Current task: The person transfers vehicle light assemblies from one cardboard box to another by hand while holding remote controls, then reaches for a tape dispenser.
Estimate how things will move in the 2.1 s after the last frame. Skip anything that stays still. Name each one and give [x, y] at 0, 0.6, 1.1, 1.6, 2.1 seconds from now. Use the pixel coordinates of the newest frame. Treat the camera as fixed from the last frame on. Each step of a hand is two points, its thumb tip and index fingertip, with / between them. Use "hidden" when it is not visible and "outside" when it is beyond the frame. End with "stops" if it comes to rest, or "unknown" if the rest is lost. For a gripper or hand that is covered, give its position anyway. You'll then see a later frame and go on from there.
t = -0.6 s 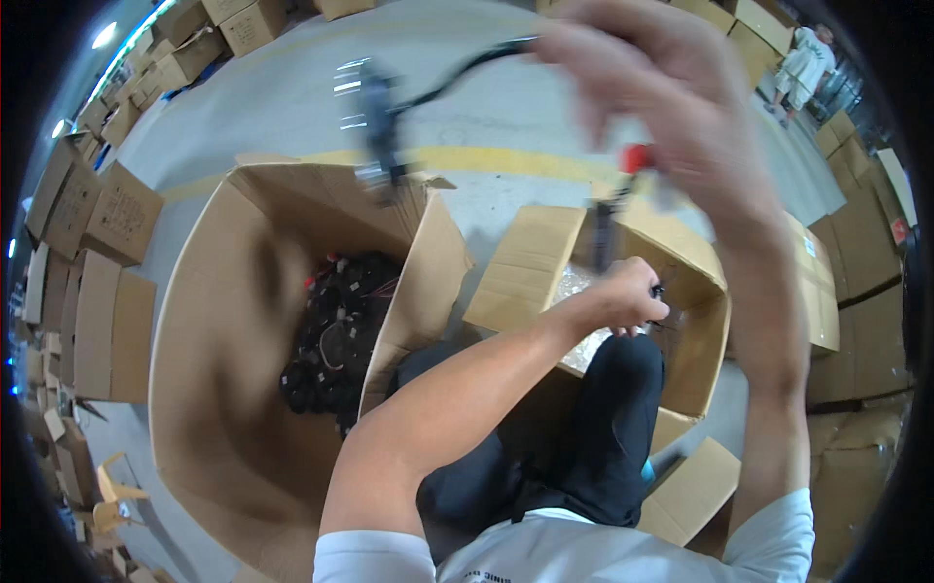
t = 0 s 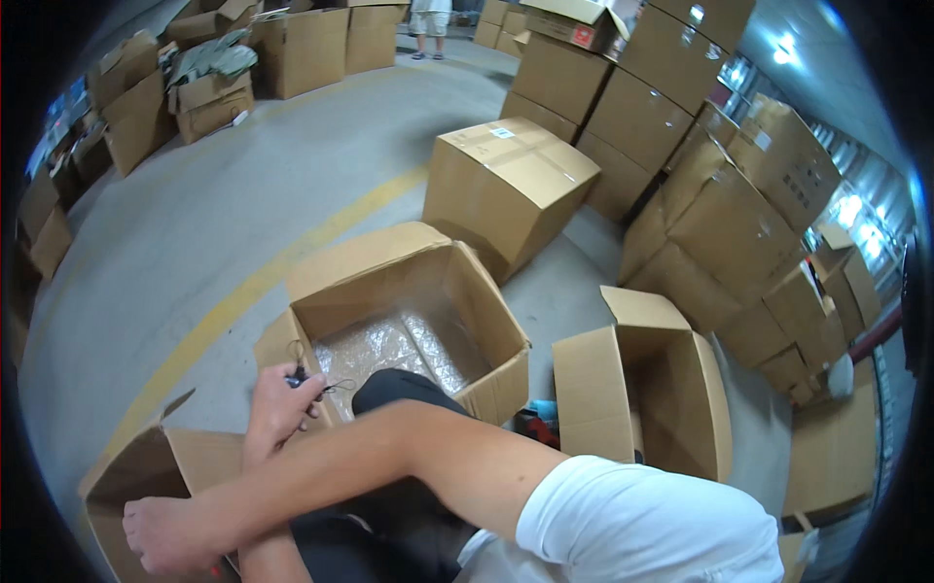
bunch of black remote controls with wire rings: [302, 379] [346, 354] [347, 382] [328, 395] [355, 374]
open cardboard box holding black lights: [645, 394] [678, 403] [679, 407] [679, 428] [679, 428]
left hand: [324, 379]/[317, 389] [361, 336]/[352, 347] [352, 360]/[348, 371] [331, 366]/[329, 377] [368, 376]/[353, 348]
right hand: [183, 557]/[175, 551] [570, 390]/[575, 383] [609, 393]/[611, 391] [556, 438]/[561, 431] [560, 430]/[560, 427]

